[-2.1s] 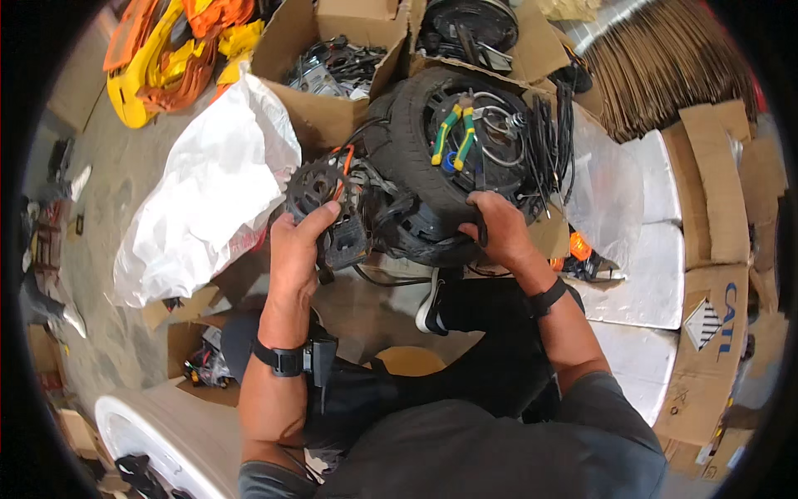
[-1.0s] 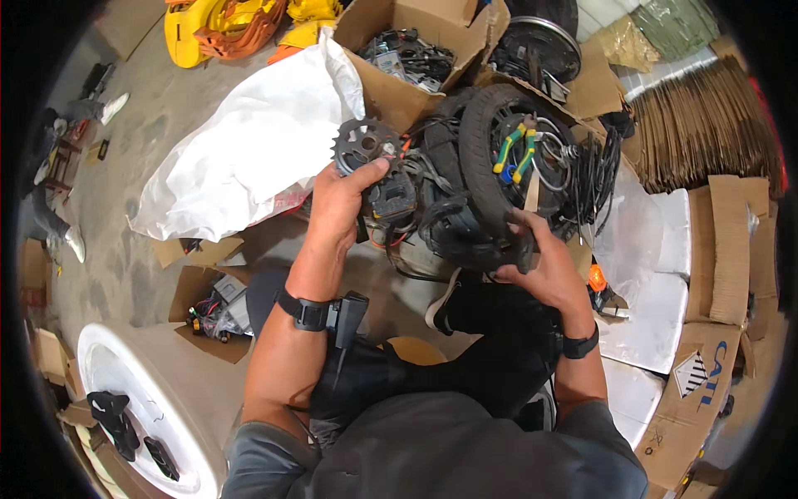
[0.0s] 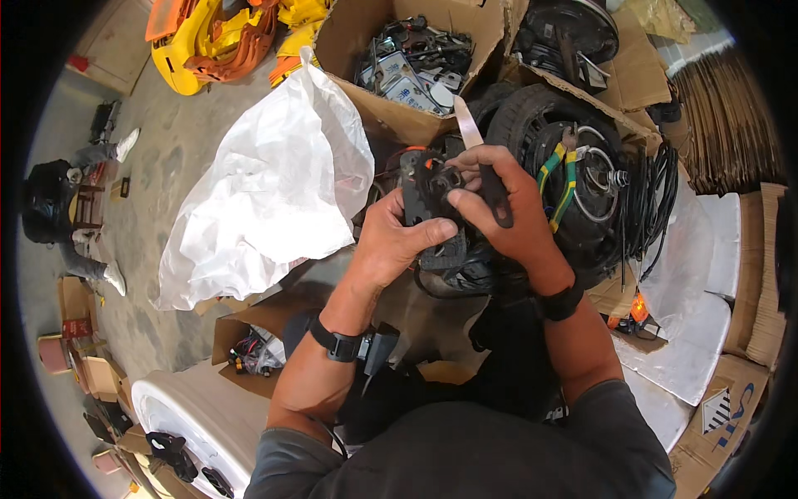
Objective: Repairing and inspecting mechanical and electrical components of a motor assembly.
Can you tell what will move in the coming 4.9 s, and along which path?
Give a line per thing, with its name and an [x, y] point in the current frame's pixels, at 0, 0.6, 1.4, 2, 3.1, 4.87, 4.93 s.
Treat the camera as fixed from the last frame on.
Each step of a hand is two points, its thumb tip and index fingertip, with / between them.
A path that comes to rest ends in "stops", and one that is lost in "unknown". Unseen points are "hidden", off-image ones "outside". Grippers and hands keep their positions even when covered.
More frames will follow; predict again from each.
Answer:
black toothed chainring: [441, 187] [463, 171] [477, 177] [441, 193] [468, 176] [446, 173] [442, 171]
black pedal with crank arm: [440, 245] [420, 245] [413, 216] [417, 225] [426, 242] stops
black-handled knife: [484, 165] [520, 172] [516, 164] [467, 189] [525, 178] [520, 156] [529, 152]
black knife sheath with hanging slot: [410, 185] [390, 184] [361, 170] [375, 172] [391, 175] [387, 177] [384, 176]
left hand: [454, 227]/[446, 199] [413, 226]/[418, 202] [390, 192]/[390, 177] [401, 187]/[393, 177] [427, 198]/[420, 187] stops
right hand: [458, 198]/[463, 165] [494, 165]/[478, 147] [502, 168]/[497, 146] [457, 210]/[451, 186] [500, 172]/[477, 154] [505, 160]/[496, 141] [519, 155]/[509, 135]

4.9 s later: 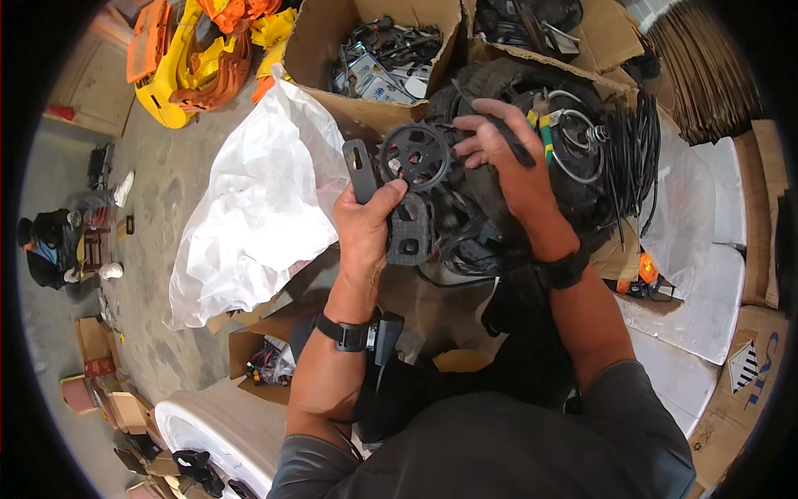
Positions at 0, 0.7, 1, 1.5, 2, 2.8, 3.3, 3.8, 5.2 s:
black toothed chainring: [415, 157] [403, 152] [403, 150] [404, 150] [405, 148] [412, 149] [413, 147] [405, 149] [441, 149]
black pedal with crank arm: [409, 231] [408, 223] [412, 223] [413, 224] [415, 223] [418, 224] [420, 222] [416, 220] [415, 215]
black-handled knife: [495, 122] [479, 153] [470, 156] [467, 158] [465, 159] [465, 164] [464, 160] [493, 132] [491, 148]
black knife sheath with hanging slot: [360, 171] [354, 170] [358, 170] [359, 170] [365, 171] [375, 173] [378, 174] [365, 169] [347, 169]
left hand: [400, 184]/[396, 172] [394, 176]/[390, 170] [396, 177]/[391, 172] [398, 178]/[392, 174] [402, 178]/[394, 174] [407, 181]/[399, 175] [407, 182]/[401, 176] [399, 179]/[391, 172] [387, 170]/[381, 162]
right hand: [484, 127]/[474, 110] [514, 134]/[474, 140] [484, 153]/[465, 144] [469, 165]/[462, 150] [466, 168]/[458, 155] [464, 172]/[457, 158] [464, 166]/[457, 156] [496, 148]/[490, 132] [470, 152]/[468, 140]

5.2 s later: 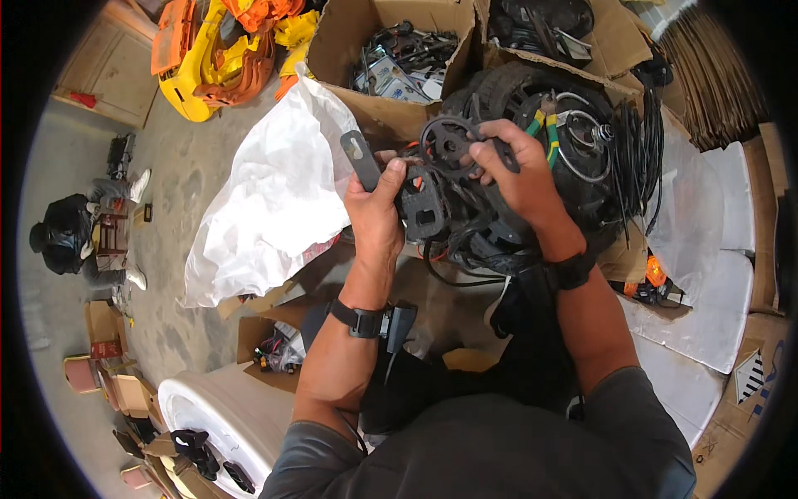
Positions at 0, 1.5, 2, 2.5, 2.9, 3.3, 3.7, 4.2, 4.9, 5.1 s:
black toothed chainring: [449, 145] [434, 163] [458, 131] [466, 125] [458, 138] [460, 141] [470, 121] [479, 122] [468, 132] [467, 129]
black pedal with crank arm: [424, 206] [422, 177] [467, 132] [451, 134] [443, 150] [449, 153] [463, 132] [468, 132] [459, 146] [460, 140]
black-handled knife: [496, 145] [468, 168] [511, 137] [502, 138] [490, 147] [497, 147] [511, 136] [513, 126] [512, 143] [509, 139]
black knife sheath with hanging slot: [362, 161] [348, 155] [389, 155] [381, 174] [335, 169] [344, 165] [376, 177] [371, 180] [362, 174] [380, 175]
left hand: [399, 163]/[393, 156] [380, 150]/[379, 149] [417, 167]/[414, 162] [417, 190]/[412, 187] [330, 174]/[377, 170] [356, 162]/[369, 157] [397, 166]/[413, 175] [373, 168]/[402, 177] [376, 156]/[402, 166] [391, 161]/[412, 173]
right hand: [476, 147]/[475, 137] [436, 184]/[439, 159] [488, 133]/[476, 130] [471, 138]/[469, 123] [456, 156]/[461, 134] [465, 156]/[464, 136] [483, 138]/[479, 123] [481, 137]/[491, 118] [480, 149]/[478, 129] [482, 143]/[478, 126]

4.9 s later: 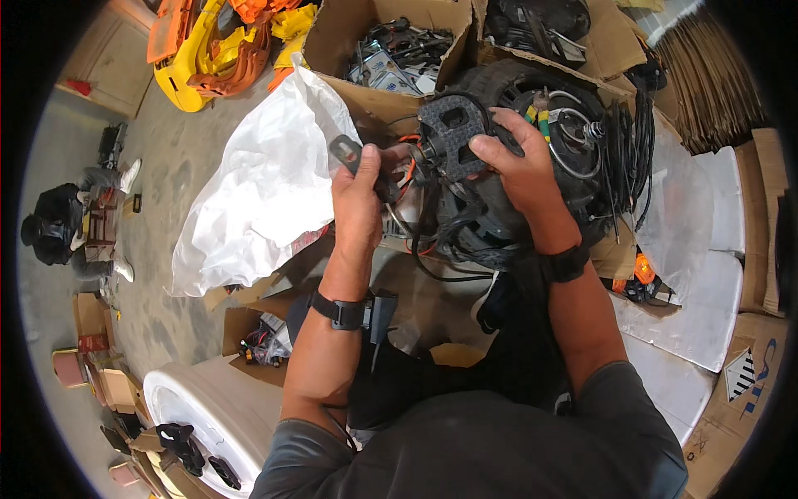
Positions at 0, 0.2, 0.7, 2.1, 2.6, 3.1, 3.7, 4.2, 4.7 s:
black pedal with crank arm: [453, 136] [454, 130] [458, 125] [460, 128] [471, 119] [472, 118] [468, 126] [467, 126] [458, 133]
black knife sheath with hanging slot: [354, 161] [372, 163] [374, 164] [377, 156] [382, 159] [401, 168] [394, 169] [388, 170] [384, 171]
left hand: [369, 144]/[394, 155] [384, 149]/[404, 162] [389, 153]/[406, 165] [396, 162]/[392, 147] [407, 163]/[404, 157] [432, 183]/[425, 171] [425, 178]/[422, 168] [413, 168]/[406, 166] [418, 168]/[406, 165]
right hand: [473, 139]/[471, 120] [475, 133]/[472, 117] [471, 133]/[484, 111] [477, 134]/[480, 116] [495, 123]/[487, 109] [494, 121]/[486, 108] [490, 127]/[481, 113] [489, 130]/[480, 115] [480, 134]/[474, 118]

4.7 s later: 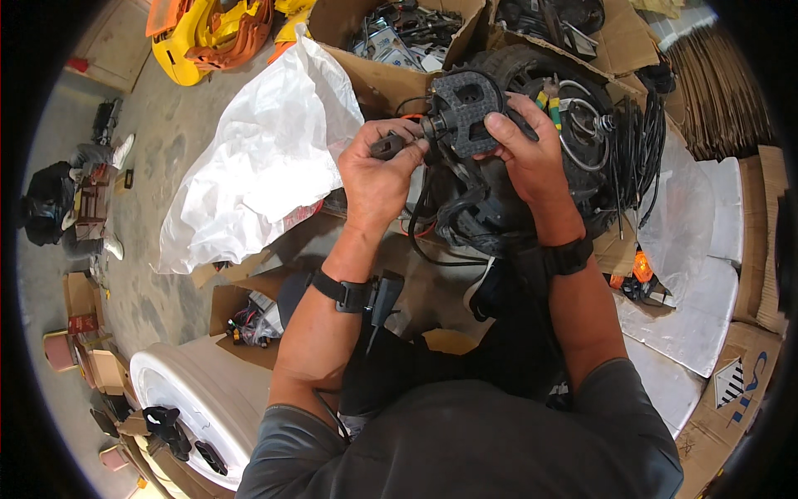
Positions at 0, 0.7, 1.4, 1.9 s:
left hand: [423, 146]/[411, 141] [420, 142]/[409, 138] [412, 148]/[407, 144] [404, 148]/[396, 119]

